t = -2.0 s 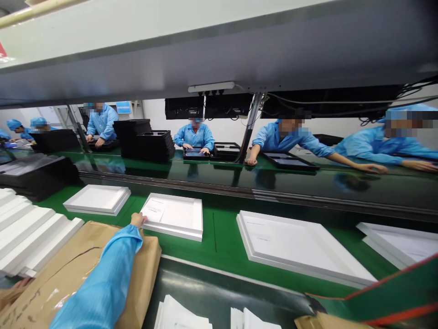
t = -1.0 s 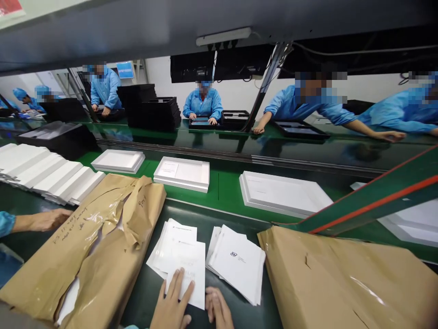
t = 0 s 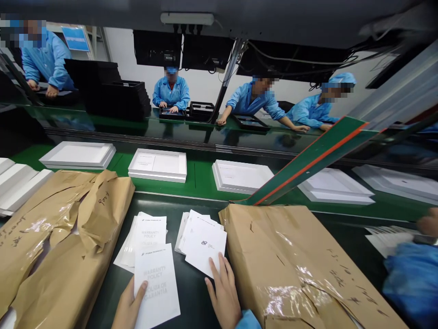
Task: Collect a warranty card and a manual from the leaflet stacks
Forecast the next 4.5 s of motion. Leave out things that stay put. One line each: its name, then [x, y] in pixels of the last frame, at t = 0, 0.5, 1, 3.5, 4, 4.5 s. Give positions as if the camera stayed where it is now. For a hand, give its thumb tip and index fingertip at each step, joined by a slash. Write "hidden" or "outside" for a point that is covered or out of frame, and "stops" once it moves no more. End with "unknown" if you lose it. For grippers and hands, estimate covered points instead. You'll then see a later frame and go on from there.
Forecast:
left hand: [145, 278]/[146, 270] [149, 279]/[150, 271] [157, 283]/[151, 265] unknown
right hand: [208, 273]/[208, 256] [230, 272]/[230, 276] [179, 311]/[171, 310] [178, 291]/[174, 282] [178, 290]/[173, 282] unknown

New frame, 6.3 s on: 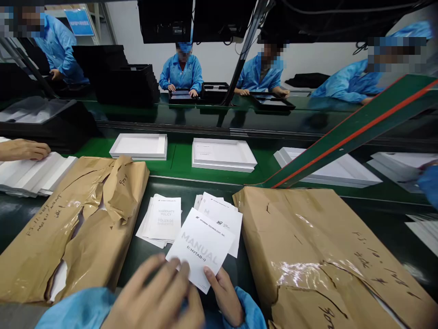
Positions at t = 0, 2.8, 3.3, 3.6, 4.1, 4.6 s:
white warranty policy card: [165, 218] [169, 220] [178, 237] [184, 233] [177, 241] [178, 248]
left hand: [188, 291]/[190, 283] [167, 239]/[174, 221] [160, 249]/[162, 234] [159, 238]/[161, 224] [167, 241]/[167, 232] [168, 246]/[167, 238]
right hand: [207, 267]/[195, 256] [194, 244]/[189, 243] [190, 244]/[188, 248] [197, 243]/[196, 244] [198, 251]/[193, 250] [236, 247]/[236, 253]

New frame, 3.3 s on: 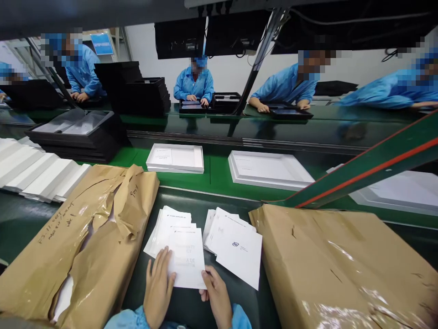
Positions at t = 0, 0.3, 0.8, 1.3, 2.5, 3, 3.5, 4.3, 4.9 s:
white warranty policy card: [187, 258] [194, 253] [188, 263] [190, 271] hidden hidden hidden hidden hidden
white manual booklet: hidden hidden hidden hidden [209, 293] [206, 302] [211, 312] [209, 275] [208, 276]
white warranty policy card: hidden [178, 250] [178, 250] [178, 250] [178, 250] [178, 250] [178, 250] [175, 239] [172, 235]
left hand: [168, 270]/[170, 252] [167, 258]/[169, 241] [176, 264]/[176, 251] [177, 270]/[175, 259] [197, 291]/[195, 268] [194, 294]/[204, 294] [192, 299]/[205, 309] [176, 280]/[180, 261] [169, 271]/[175, 254]
right hand: [202, 268]/[198, 272] [210, 269]/[207, 269] [211, 279]/[205, 277] [255, 278]/[254, 284] [233, 277]/[226, 260] [226, 293]/[218, 304] [225, 303]/[216, 309] [209, 284]/[204, 275] [210, 286]/[205, 277]

